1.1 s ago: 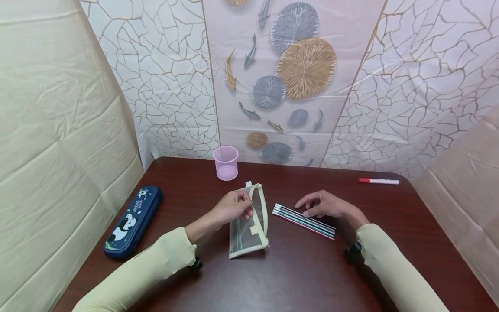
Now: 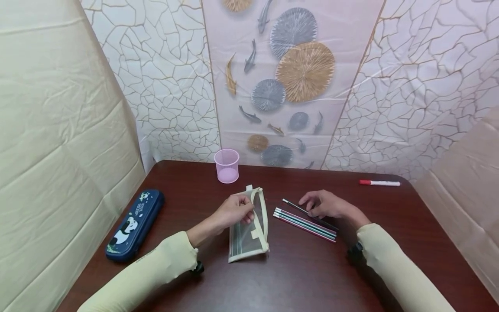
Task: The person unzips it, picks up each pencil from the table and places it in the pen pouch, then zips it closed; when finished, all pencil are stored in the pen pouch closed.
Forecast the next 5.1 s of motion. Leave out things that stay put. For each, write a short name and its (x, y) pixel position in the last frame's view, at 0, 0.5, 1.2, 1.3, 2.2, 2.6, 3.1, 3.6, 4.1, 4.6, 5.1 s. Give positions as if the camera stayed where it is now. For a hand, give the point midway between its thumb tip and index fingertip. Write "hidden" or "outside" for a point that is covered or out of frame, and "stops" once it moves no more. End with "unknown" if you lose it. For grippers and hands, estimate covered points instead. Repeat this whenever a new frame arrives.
dark striped pencil: (310, 215) (310, 214) (304, 201) (300, 199) (272, 201) (268, 211) (265, 216) hidden hidden hidden hidden
right hand: (308, 208) (311, 210) (304, 197) (301, 195) (277, 194) (272, 204) (270, 207) (273, 200) (292, 192) (303, 208) (303, 213)

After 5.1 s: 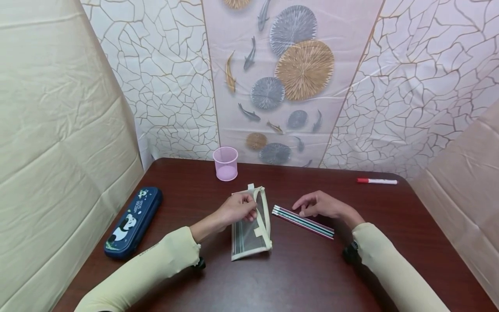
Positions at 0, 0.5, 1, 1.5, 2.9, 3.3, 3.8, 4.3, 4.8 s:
red striped pencil: (304, 218) (308, 215) (309, 216) (306, 203) (271, 210) (268, 215) (265, 219) hidden hidden
right hand: (301, 210) (303, 211) (303, 211) (298, 196) (273, 202) (269, 205) (269, 205) (289, 193) (303, 206)

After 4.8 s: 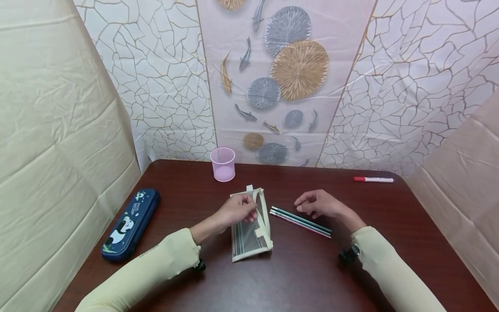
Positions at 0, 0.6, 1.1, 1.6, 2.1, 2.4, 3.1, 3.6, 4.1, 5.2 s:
teal striped pencil: (302, 219) (300, 218) (303, 219) (303, 214) (281, 202) (269, 201) (260, 215) (258, 218) hidden hidden
right hand: (300, 205) (300, 213) (302, 212) (301, 206) (285, 190) (277, 192) (268, 205) (266, 208) (272, 201) (300, 215)

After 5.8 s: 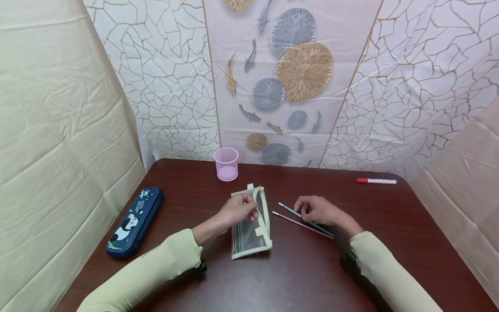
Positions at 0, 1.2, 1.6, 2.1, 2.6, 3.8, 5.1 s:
green striped pencil: (306, 219) (298, 198) (280, 197) (268, 207) (262, 214) hidden hidden
pink-red pencil: (302, 225) (302, 225) (302, 225) (302, 225) (302, 225) (302, 225) (282, 199)
right hand: (303, 214) (296, 190) (281, 186) (273, 200) (266, 206) (300, 216) (287, 194)

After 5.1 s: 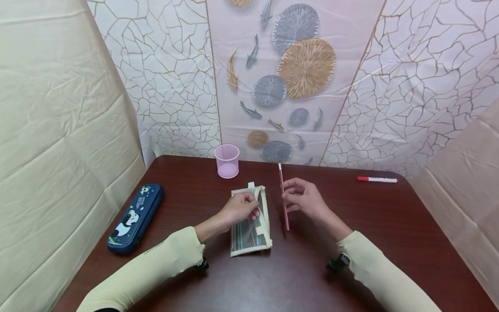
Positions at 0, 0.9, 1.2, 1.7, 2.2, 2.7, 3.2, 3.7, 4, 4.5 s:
pink-red pencil: (284, 197) (266, 212) (265, 212) (265, 210) (265, 213) (263, 215) hidden hidden hidden hidden
left hand: (262, 205) (264, 206) (264, 206) (264, 205) (265, 205) (265, 205) (264, 203) (264, 203) (269, 212) (272, 246)
right hand: (288, 192) (271, 208) (271, 209) (272, 207) (270, 210) (271, 207) (277, 239) (278, 241) (279, 240) (277, 246)

